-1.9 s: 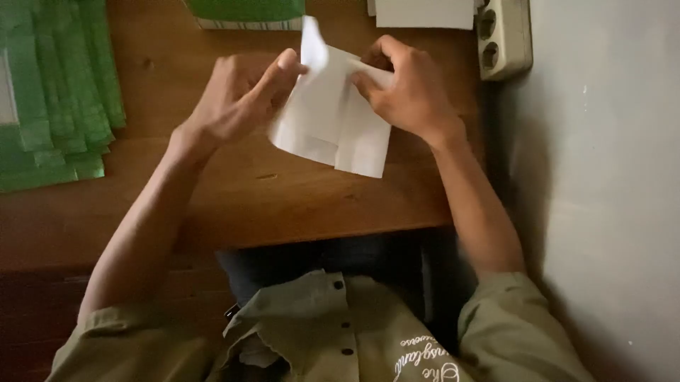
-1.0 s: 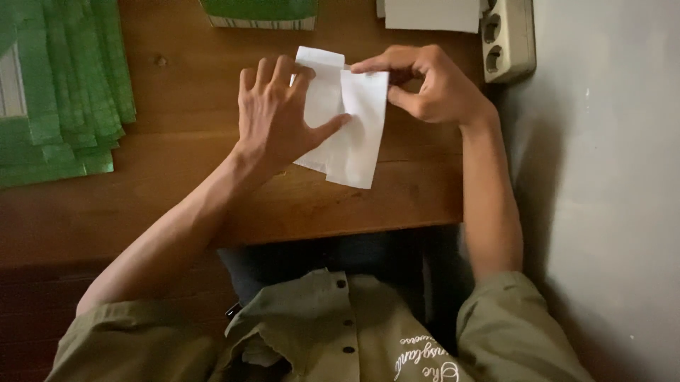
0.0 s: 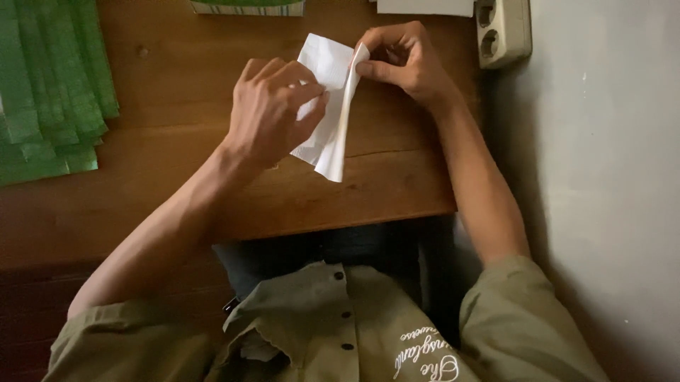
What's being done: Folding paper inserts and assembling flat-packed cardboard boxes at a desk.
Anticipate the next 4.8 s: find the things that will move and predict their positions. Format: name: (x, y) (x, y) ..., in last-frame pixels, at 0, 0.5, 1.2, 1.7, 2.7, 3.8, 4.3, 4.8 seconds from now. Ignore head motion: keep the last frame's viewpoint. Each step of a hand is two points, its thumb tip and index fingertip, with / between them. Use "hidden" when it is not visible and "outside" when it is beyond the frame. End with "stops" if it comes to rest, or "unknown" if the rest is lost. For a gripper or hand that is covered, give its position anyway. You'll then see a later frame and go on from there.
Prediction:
white paper insert: (329, 108) (322, 112) (330, 102) (332, 106) (307, 60) (337, 94) (341, 101) (338, 111)
left hand: (326, 92)/(320, 93) (313, 65)/(315, 74) (331, 80)/(331, 73) (337, 85)/(326, 80) (309, 61)/(289, 33) (314, 58)/(313, 55) (315, 53)/(312, 54) (309, 44)/(312, 59)
right hand: (353, 68)/(356, 69) (337, 81)/(353, 80) (340, 68)/(369, 65) (357, 59)/(361, 22) (335, 73)/(320, 51) (337, 67)/(333, 52) (341, 60)/(341, 69) (339, 51)/(340, 74)

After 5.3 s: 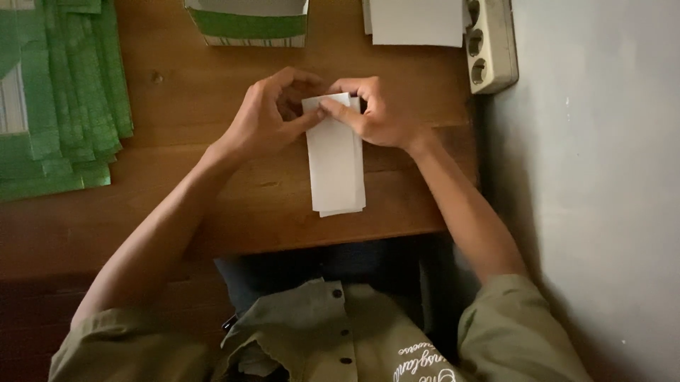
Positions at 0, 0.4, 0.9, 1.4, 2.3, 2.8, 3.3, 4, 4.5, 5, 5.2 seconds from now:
white paper insert: (335, 155) (334, 155) (343, 121) (354, 100) (324, 100) (323, 119) (312, 146) (320, 154) (309, 145) (310, 140) (307, 140)
left hand: (324, 112)/(321, 84) (327, 115)/(319, 83) (334, 125)/(330, 117) (329, 142)/(322, 148) (301, 77)/(291, 46) (301, 82)/(307, 69) (304, 95)/(308, 102) (319, 107)/(322, 82) (315, 102)/(319, 102) (314, 97)/(315, 98) (312, 96)/(315, 96)
right hand: (322, 102)/(323, 117) (323, 104)/(320, 114) (345, 68)/(343, 79) (375, 40)/(366, 51) (324, 100)/(331, 77) (339, 81)/(332, 69) (320, 106)/(322, 104) (323, 106)/(332, 113) (324, 110)/(327, 114) (326, 104)/(329, 113) (326, 103)/(328, 114)

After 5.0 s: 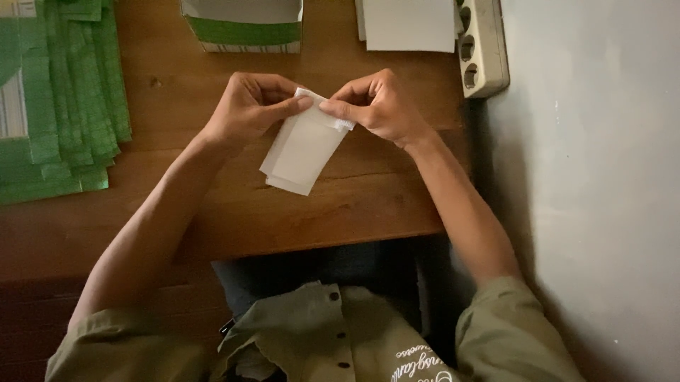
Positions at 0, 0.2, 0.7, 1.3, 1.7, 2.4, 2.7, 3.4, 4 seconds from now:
white paper insert: (306, 143) (304, 142) (304, 135) (303, 117) (300, 118) (306, 117) (309, 113) (307, 124) (310, 132)
left hand: (310, 101)/(311, 102) (308, 100)/(312, 100) (310, 101)/(307, 103) (304, 98)/(306, 93) (300, 102)/(300, 85) (309, 125)/(307, 95) (300, 114)/(304, 111) (310, 111)/(310, 108) (317, 144)/(324, 123)
right hand: (322, 108)/(325, 116) (321, 107)/(323, 117) (321, 101)/(324, 106) (315, 115)/(327, 66) (322, 90)/(331, 90) (325, 97)/(338, 101) (335, 101)/(330, 82) (333, 88)/(337, 98) (334, 82)/(337, 95)

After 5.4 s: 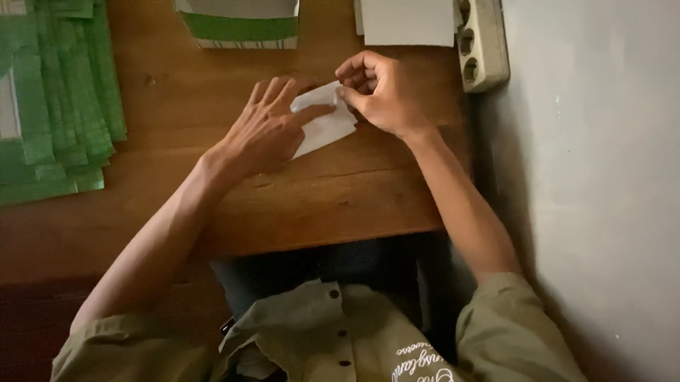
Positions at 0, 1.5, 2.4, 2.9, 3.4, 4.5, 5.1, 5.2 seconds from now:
white paper insert: (313, 122) (286, 136) (303, 85) outside outside (242, 13) stops
green patterned assembled box: (239, 22) (239, 22) (239, 22) outside outside outside (287, 1) (282, 1)
left hand: (290, 127)/(333, 107) (303, 99)/(308, 95) (265, 57)/(245, 29) (250, 56)/(201, 42) (205, 27)/(178, 24) (218, 58)/outside (241, 100)/outside (252, 101)/outside
right hand: (336, 92)/(337, 78) (309, 114)/(320, 124) (341, 91)/(340, 74) outside outside (294, 66)/(305, 110) (296, 65)/(335, 62) (307, 67)/(340, 39)

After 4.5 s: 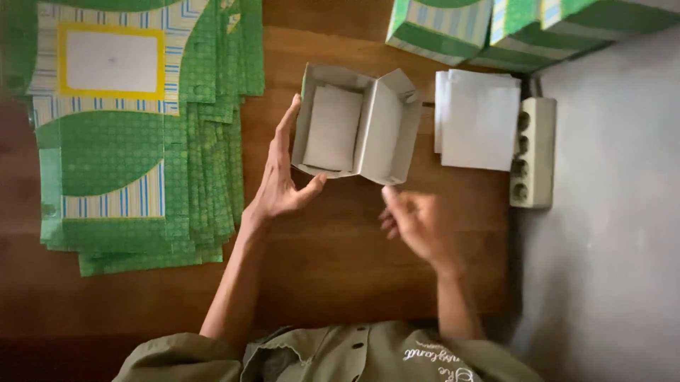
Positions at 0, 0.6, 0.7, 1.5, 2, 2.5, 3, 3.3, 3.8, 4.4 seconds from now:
green patterned assembled box: (353, 124) (374, 113) (373, 118) (344, 140) (353, 136) (355, 142) (386, 117) (433, 51) outside outside
left hand: (328, 179)/(294, 102) (330, 198)/(308, 116) (338, 199)/(303, 115) (352, 211)/(314, 133) (358, 216)/(316, 106) (338, 168)/(300, 120) (381, 169)/(368, 74) (415, 96)/(404, 10) (442, 31)/outside (394, 65)/(360, 14)
right hand: (385, 190)/(384, 219) (379, 176)/(405, 169) (389, 181)/(418, 162) (373, 195)/(382, 167) (383, 196)/(365, 178) (380, 177)/(390, 149) (440, 150)/(447, 117) (483, 91)/(522, 47) (490, 28)/(513, 4) (452, 50)/(441, 37)

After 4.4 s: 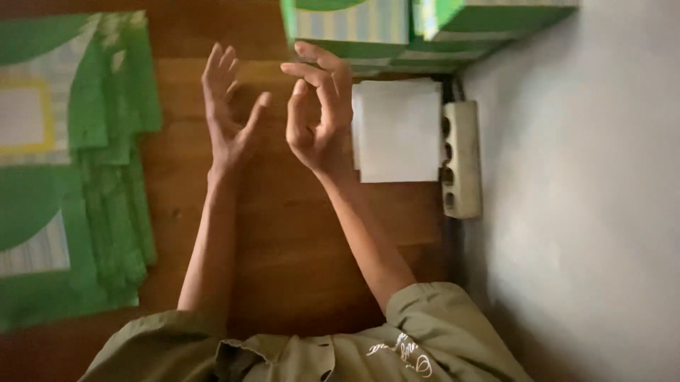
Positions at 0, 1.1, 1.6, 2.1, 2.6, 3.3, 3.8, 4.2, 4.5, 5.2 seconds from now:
flat green cardboard box blank: (34, 164) (34, 164) (65, 182) (77, 181) (71, 183) (81, 190) (195, 207) (282, 220) (333, 240) (322, 266)
left hand: (268, 97)/(218, 49) (217, 108)/(232, 113) (155, 104)/(158, 96) (198, 102)/(204, 107) (243, 129)/(246, 119) (189, 95)/(174, 86) (237, 128)/(224, 135) (200, 154)/(209, 159) (199, 191)/(202, 185) (329, 302)/(326, 264)
right hand: (303, 83)/(286, 72) (63, 195)/(22, 135) (91, 183)/(67, 151) (131, 155)/(92, 147) (113, 188)/(62, 158) (114, 192)/(99, 194) unknown

